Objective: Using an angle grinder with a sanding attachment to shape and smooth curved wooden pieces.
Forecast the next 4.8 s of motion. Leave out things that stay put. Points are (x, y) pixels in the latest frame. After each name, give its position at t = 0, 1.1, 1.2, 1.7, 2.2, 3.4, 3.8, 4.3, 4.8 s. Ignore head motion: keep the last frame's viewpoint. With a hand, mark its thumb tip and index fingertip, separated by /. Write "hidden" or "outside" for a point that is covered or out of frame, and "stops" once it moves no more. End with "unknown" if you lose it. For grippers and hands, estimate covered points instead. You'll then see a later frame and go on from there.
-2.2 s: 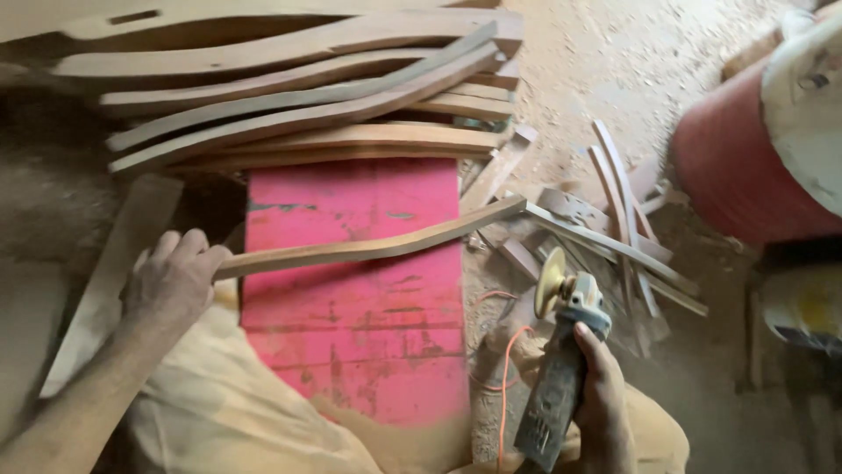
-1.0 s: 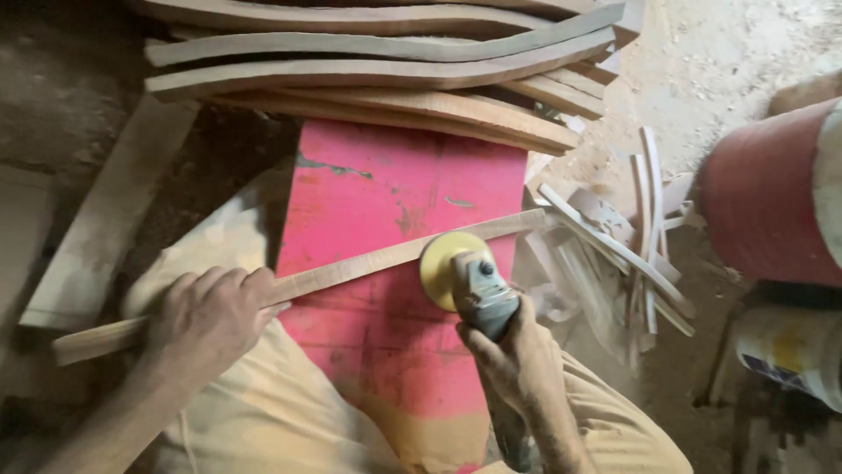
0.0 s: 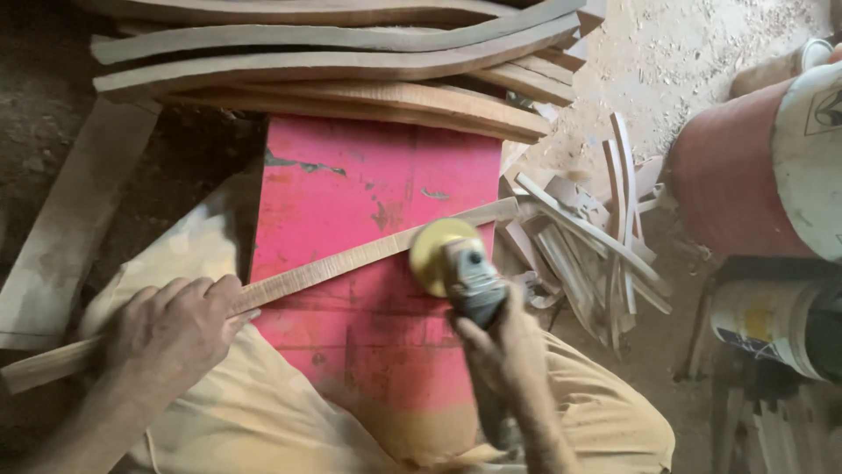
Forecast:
curved wooden strip: (279, 286) (283, 285) (280, 285) (286, 284) (283, 285) (288, 279) (291, 279) stops
angle grinder with yellow sanding disc: (479, 316) (519, 304) (542, 298) (546, 290) (544, 300) (480, 318) (420, 334) (442, 326) (533, 301)
right hand: (454, 316)/(494, 292) (493, 306)/(540, 286) (514, 293)/(557, 282) (521, 283)/(561, 271) (522, 299)/(563, 286) (447, 323)/(490, 296) (391, 348)/(426, 310) (426, 334)/(463, 292) (507, 298)/(548, 284)

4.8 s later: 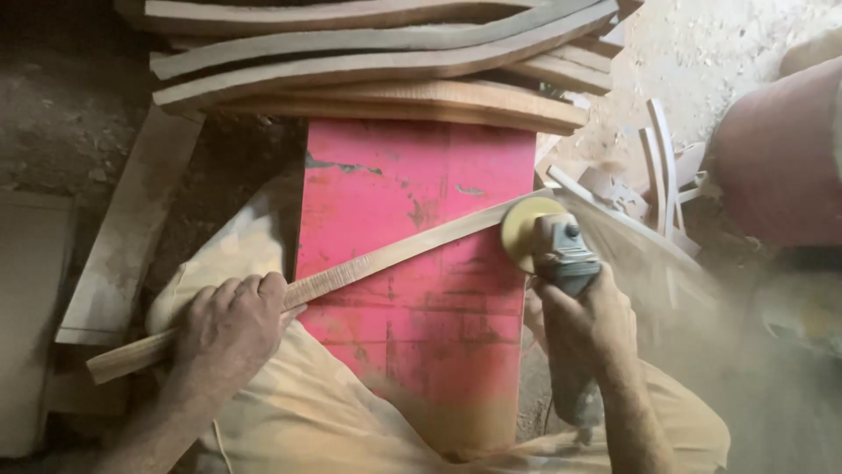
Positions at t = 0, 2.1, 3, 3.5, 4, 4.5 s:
curved wooden strip: (335, 276) (447, 221) (384, 268) (372, 236) (351, 248) (352, 246)
angle grinder with yellow sanding disc: (568, 292) (702, 407) (580, 344) (611, 334) (579, 319) (591, 317)
left hand: (296, 312)/(268, 299) (523, 225)/(516, 233) (323, 303)/(319, 276) (342, 258)/(364, 219) (334, 268)/(348, 228) (332, 268)/(350, 224)
right hand: (542, 291)/(583, 275) (743, 433)/(678, 396) (566, 344)/(584, 318) (597, 324)/(618, 315) (563, 308)/(588, 297) (576, 298)/(601, 292)

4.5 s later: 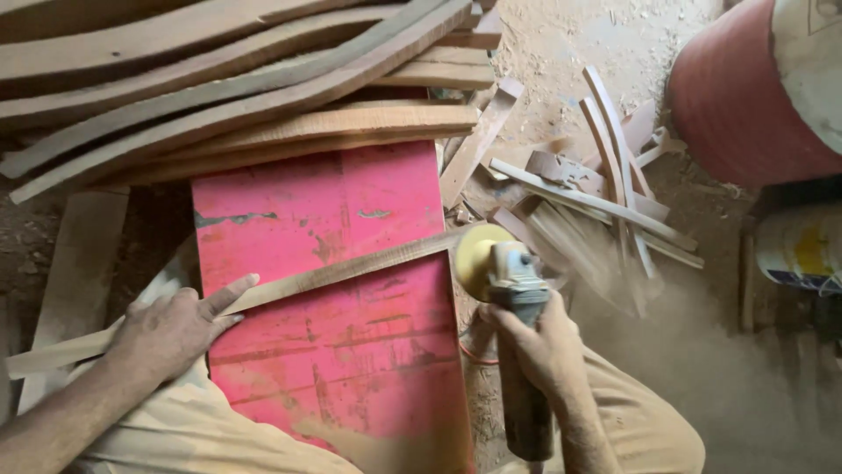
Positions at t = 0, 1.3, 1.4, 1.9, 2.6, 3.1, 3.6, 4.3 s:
curved wooden strip: (259, 295) (256, 294) (254, 289) (263, 284) (260, 284) (258, 290) (276, 280) (275, 283)
angle grinder with yellow sanding disc: (521, 327) (551, 321) (547, 323) (433, 339) (454, 326) (520, 317) (475, 327) (468, 329)
left hand: (240, 323)/(252, 272) (233, 325)/(247, 271) (219, 325)/(224, 264) (178, 322)/(212, 273) (181, 324)/(212, 273) (183, 325)/(216, 277) (166, 326)/(190, 286) (168, 330)/(197, 288)
right hand: (497, 310)/(532, 295) (535, 297)/(546, 289) (532, 300)/(545, 292) (415, 344)/(453, 302) (432, 330)/(469, 295) (498, 296)/(517, 280) (450, 318)/(486, 295) (437, 323)/(478, 298)

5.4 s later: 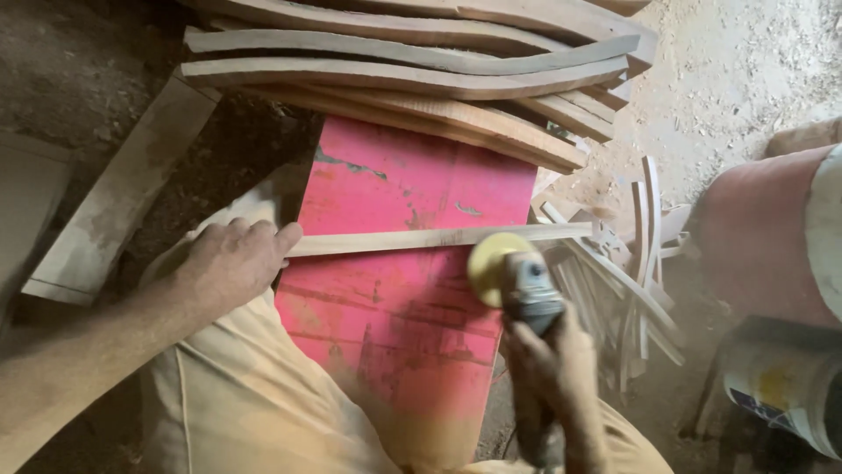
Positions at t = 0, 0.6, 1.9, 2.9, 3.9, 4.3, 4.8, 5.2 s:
curved wooden strip: (379, 240) (375, 241) (381, 237) (384, 237) (396, 228) (387, 225) (382, 230) (373, 231)
angle grinder with yellow sanding disc: (533, 329) (538, 329) (466, 318) (405, 318) (516, 322) (381, 309) (329, 305) (362, 302)
left hand: (276, 249)/(272, 236) (271, 249)/(269, 236) (264, 249)/(263, 239) (240, 270)/(239, 234) (243, 245)/(230, 215) (241, 248)/(226, 220) (240, 251)/(234, 231) (230, 256)/(220, 233)
right hand: (515, 320)/(550, 305) (509, 319)/(548, 308) (438, 321)/(482, 293) (372, 324)/(408, 290) (494, 314)/(527, 298) (361, 327)/(389, 275) (302, 330)/(338, 263) (333, 325)/(371, 267)

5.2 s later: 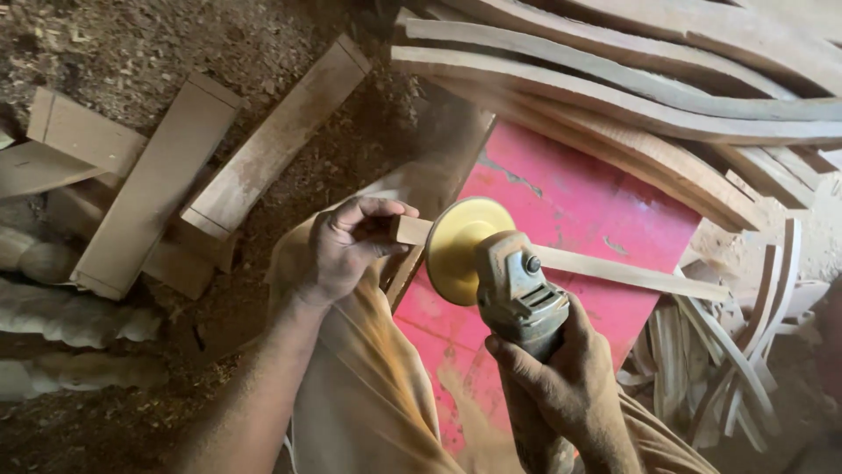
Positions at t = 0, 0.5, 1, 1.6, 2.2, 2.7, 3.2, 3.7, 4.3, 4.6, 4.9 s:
curved wooden strip: (555, 259) (573, 261) (570, 262) (568, 260) (568, 261) (568, 257) (571, 257) (571, 258) (552, 255) (562, 255) (547, 243)
angle grinder with yellow sanding disc: (526, 329) (561, 339) (608, 353) (652, 364) (713, 378) (610, 342) (531, 325) (533, 329) (621, 354) (671, 366) (721, 392)
left hand: (400, 239)/(398, 214) (401, 245)/(399, 215) (401, 248)/(400, 215) (397, 249)/(398, 216) (393, 245)/(393, 214) (394, 242)/(393, 211) (402, 244)/(401, 214) (400, 242)/(400, 212) (389, 241)/(390, 209) (389, 243)/(389, 210) (372, 215)/(371, 182)
right hand: (496, 344)/(538, 293) (533, 346)/(572, 312) (577, 350)/(616, 329) (618, 355)/(662, 341) (683, 358)/(723, 357) (584, 339)/(625, 316) (503, 341)/(548, 290) (503, 342)/(548, 291) (591, 350)/(634, 336) (638, 358)/(688, 350) (703, 372)/(733, 370)

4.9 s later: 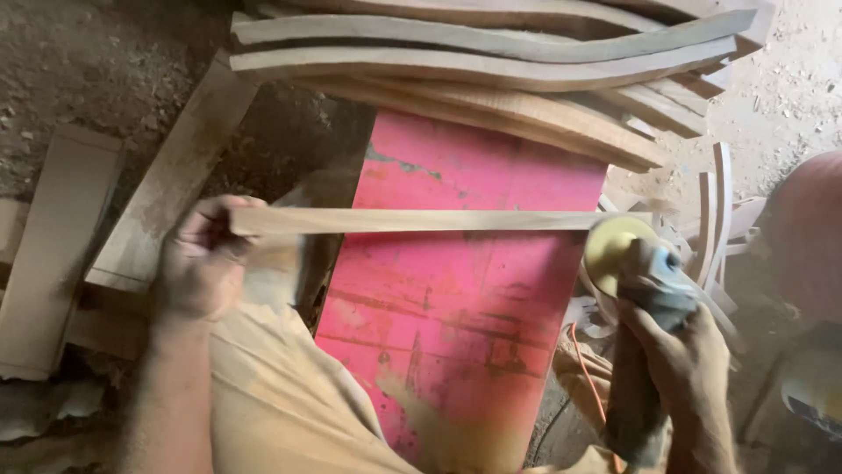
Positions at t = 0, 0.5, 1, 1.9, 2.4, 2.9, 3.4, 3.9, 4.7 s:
curved wooden strip: (445, 220) (409, 189) (399, 188) (413, 195) (404, 197) (398, 197) (450, 208) (395, 241) (364, 269)
angle grinder with yellow sanding disc: (650, 323) (616, 325) (530, 259) (669, 300) (710, 331) (686, 362) (612, 360) (613, 373) (622, 321)
left hand: (250, 240)/(237, 207) (292, 163)/(265, 138) (310, 170)/(281, 149) (315, 172)/(290, 153) (295, 165)/(279, 154) (184, 139)/(218, 142) (279, 148)/(267, 146) (308, 263)/(292, 245) (298, 300)/(289, 266)
right hand: (627, 309)/(660, 297) (596, 319)/(634, 303) (503, 271)/(551, 235) (646, 295)/(682, 282) (707, 309)/(716, 302) (667, 370)/(689, 338) (595, 367)/(617, 344) (595, 381)/(615, 348) (596, 313)/(637, 300)

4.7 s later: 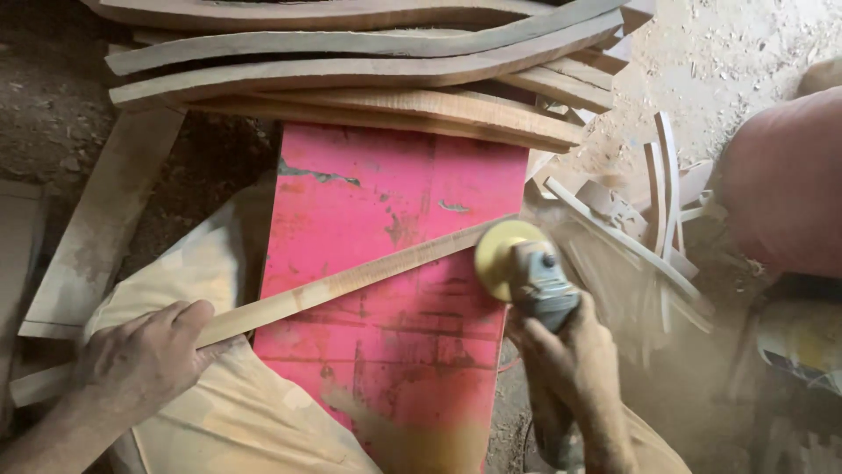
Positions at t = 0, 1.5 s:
right hand: (518, 320)/(561, 299) (536, 324)/(570, 304)

